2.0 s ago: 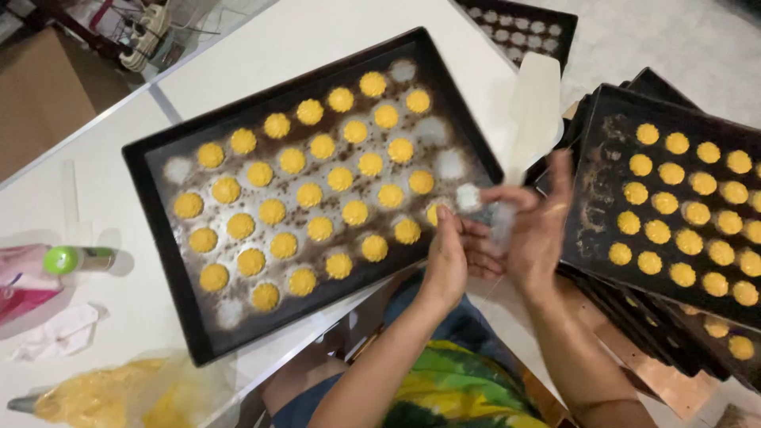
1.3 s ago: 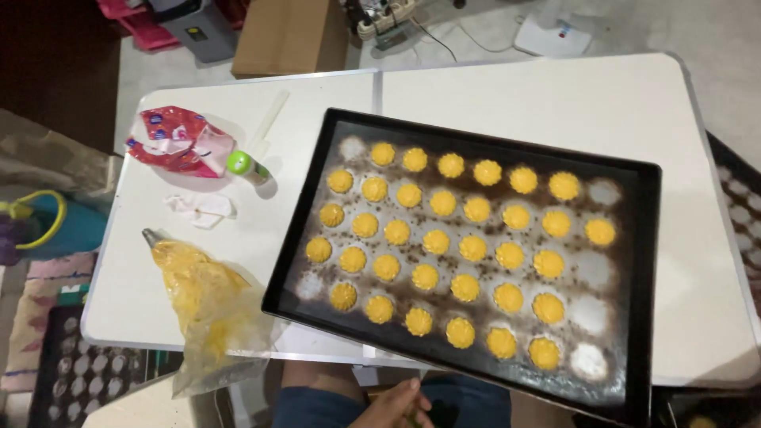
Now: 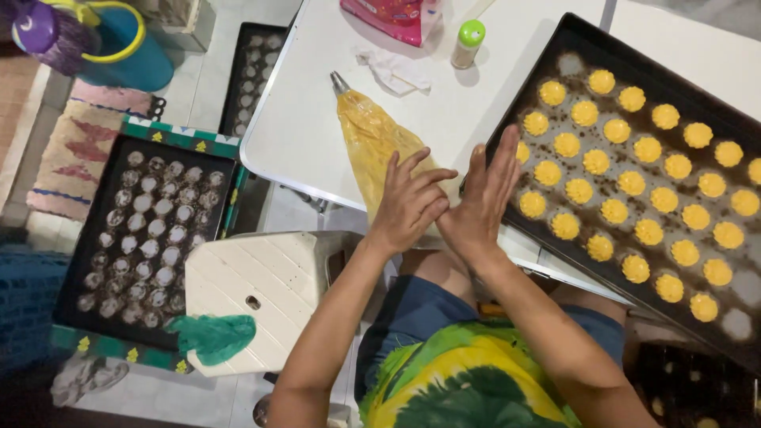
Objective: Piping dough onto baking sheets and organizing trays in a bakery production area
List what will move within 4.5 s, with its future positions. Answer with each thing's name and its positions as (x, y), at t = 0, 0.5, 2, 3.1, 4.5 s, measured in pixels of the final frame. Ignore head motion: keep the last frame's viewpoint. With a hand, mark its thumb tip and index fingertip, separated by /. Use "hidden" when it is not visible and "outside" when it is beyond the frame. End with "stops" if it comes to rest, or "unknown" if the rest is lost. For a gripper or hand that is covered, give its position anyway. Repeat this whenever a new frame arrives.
red plastic tissue pack: (388, 17) (388, 17) outside outside (393, 1)
left hand: (449, 199)/(446, 199) (420, 165)/(437, 172) (394, 1)/outside (403, 23)/(385, 47) (384, 13)/(389, 15)
right hand: (443, 181)/(480, 138) (480, 194)/(517, 171) (542, 259)/(529, 235) (486, 130)/(477, 106) (515, 205)/(495, 201)

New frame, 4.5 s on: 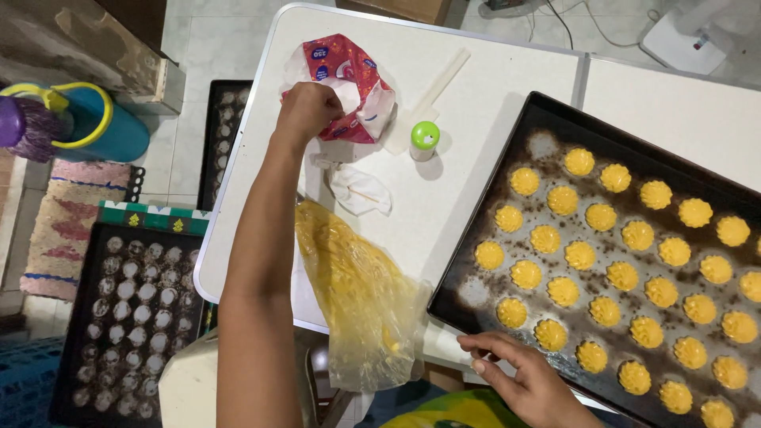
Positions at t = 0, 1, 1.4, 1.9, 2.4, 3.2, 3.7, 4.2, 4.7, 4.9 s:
black baking tray with piped yellow dough: (621, 276) (621, 276) (621, 276) (621, 276) (621, 276) (621, 276) (621, 276) (621, 276) (641, 284) (643, 290)
white tissue sheet: (340, 95) (423, 162) outside outside (533, 417) outside outside (483, 424) (352, 191) (330, 156)
left hand: (331, 113)/(337, 114) (426, 209)/(427, 183) outside outside (547, 403)/(547, 395) (528, 392)/(558, 393) (491, 396)/(517, 360) (474, 401)/(480, 382) (344, 201)/(348, 178) (346, 189)/(358, 176)
right hand: (478, 360)/(459, 345) (498, 335)/(558, 257) (578, 419)/(669, 383) outside (524, 427)/(558, 414) (574, 397)/(546, 405) outside outside (564, 392)/(581, 391) (567, 395)/(589, 401)

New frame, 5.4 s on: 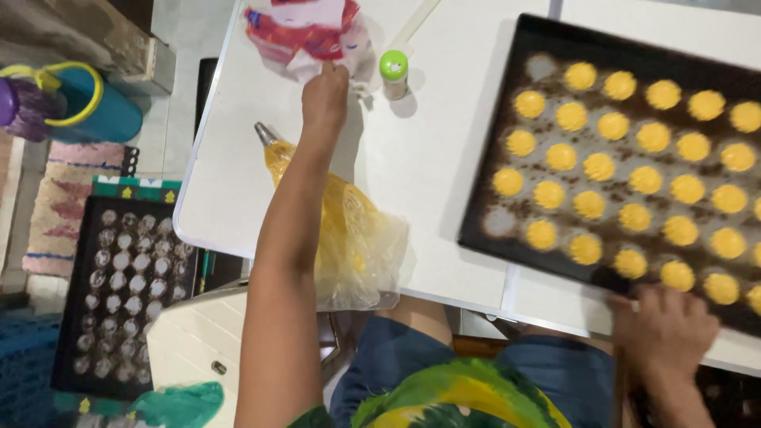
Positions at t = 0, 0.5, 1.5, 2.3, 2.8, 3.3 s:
black baking tray with piped yellow dough: (666, 178) (616, 150) stops
piping bag of yellow dough: (347, 232) (347, 232) (319, 229) (338, 244) (347, 255) (365, 267)
white tissue sheet: (312, 65) (309, 104) stops
crumpled used white tissue: (359, 90) (349, 103) stops
red plastic tissue pack: (304, 29) (299, 85) stops
left hand: (332, 88)/(338, 85) (325, 145)/(316, 108) (292, 299)/(289, 299) (296, 322)/(295, 322) (298, 328)/(297, 331) (309, 336)/(313, 331)
right hand: (622, 294)/(642, 300) (514, 258)/(510, 247) (410, 209)/(413, 204) (432, 256)/(442, 228) (448, 261)/(454, 249) (470, 303)/(470, 287)

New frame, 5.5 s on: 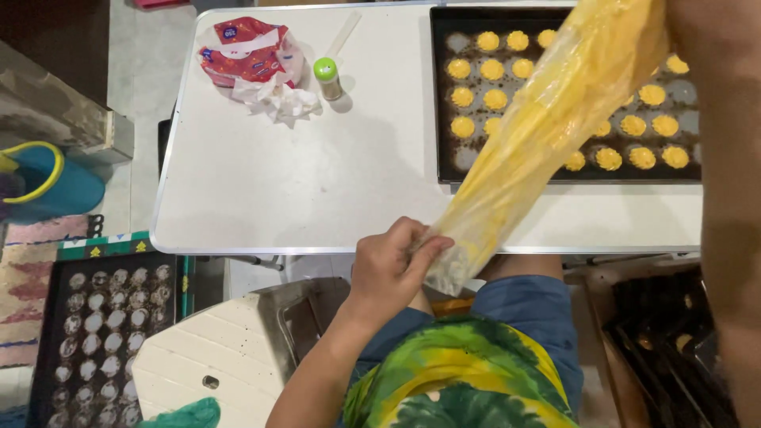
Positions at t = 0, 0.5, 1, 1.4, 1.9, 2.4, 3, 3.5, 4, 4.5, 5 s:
piping bag of yellow dough: (553, 119) (437, 147) (412, 156) (333, 212) (285, 239) (299, 194) (293, 179) (283, 184) (289, 186) (283, 178) (280, 175)
translucent white plastic spatula: (341, 39) (341, 39) (341, 39) (341, 39) (341, 39) (341, 39) (341, 39) (341, 39) (336, 49) (378, 68) (382, 55)
left hand: (448, 246)/(427, 253) (420, 201)/(386, 194) (396, 248)/(354, 125) (316, 179)/(294, 153) (244, 215)/(218, 196) (262, 168)/(233, 160) (322, 220)/(303, 175) (325, 265)/(318, 200) (382, 221)/(369, 185) (393, 205)/(368, 183) (383, 235)/(339, 223)

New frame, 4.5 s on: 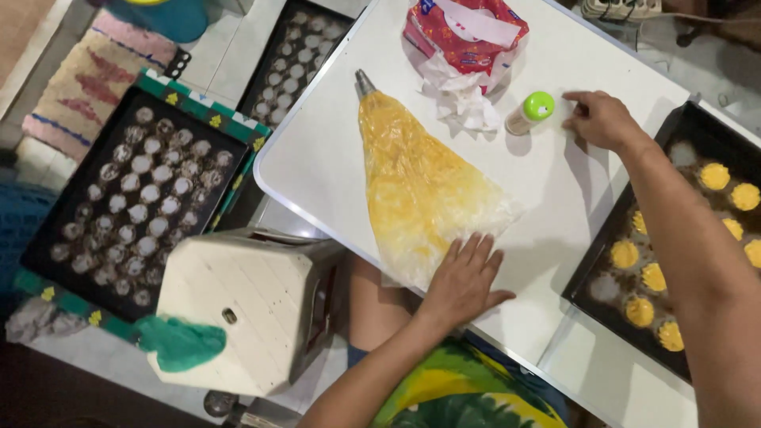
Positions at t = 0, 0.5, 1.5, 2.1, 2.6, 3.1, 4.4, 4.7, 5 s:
piping bag of yellow dough: (416, 184) (418, 183) (429, 184) (433, 184) (426, 181) (422, 183) (423, 191) (418, 192) (414, 193)
translucent white plastic spatula: (573, 117) (585, 104) (495, 277) (516, 264) (534, 269) (546, 266) (539, 259) (521, 276) (536, 251)
left hand: (513, 294)/(500, 251) (476, 305)/(443, 267) (467, 313)/(434, 280) (458, 305)/(435, 278) (454, 306)/(435, 280) (454, 298)/(433, 285) (491, 310)/(468, 273) (481, 305)/(458, 278) (474, 310)/(450, 285)
right hand: (567, 122)/(564, 97) (576, 98)/(593, 86) (447, 262)/(450, 247) (484, 253)/(488, 234) (501, 254)/(505, 239) (506, 248)/(513, 232) (505, 247)/(507, 243) (482, 268)/(484, 261) (509, 242)/(512, 236)

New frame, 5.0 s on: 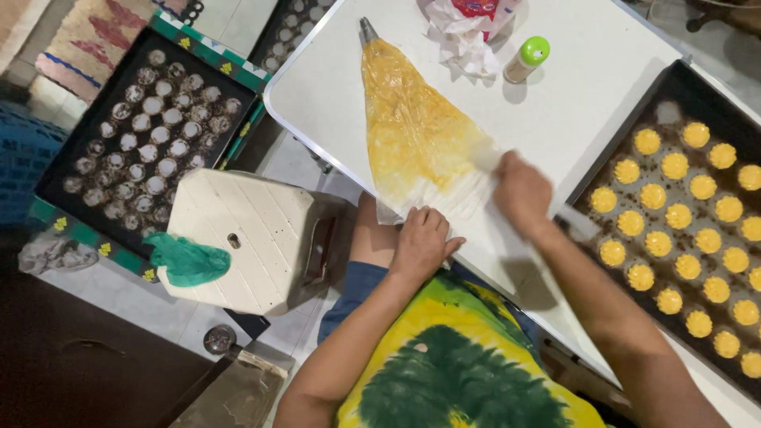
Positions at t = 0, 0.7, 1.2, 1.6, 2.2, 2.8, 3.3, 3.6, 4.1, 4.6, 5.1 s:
piping bag of yellow dough: (416, 128) (408, 138) (410, 137) (403, 134) (401, 133) (401, 134) (397, 128) stops
translucent white plastic spatula: (526, 190) (528, 186) (536, 173) (517, 173) (500, 156) (490, 134) (478, 153) (477, 139) (477, 102) (483, 91) (482, 93)
left hand: (463, 241)/(443, 218) (483, 237)/(472, 203) (485, 241)/(473, 203) (497, 233)/(487, 194) (499, 242)/(486, 201) (502, 247)/(491, 206) (485, 274)/(487, 224) (485, 276)/(500, 216) stops
right hand: (501, 179)/(504, 175) (499, 174)/(502, 174) (504, 161)/(508, 157) (483, 175)/(480, 166) (471, 162)/(469, 162) (465, 145)/(463, 139) (444, 170)/(443, 165) (446, 150)/(450, 144) (443, 110)/(449, 108) (447, 97)/(452, 94) (452, 97)/(457, 94)

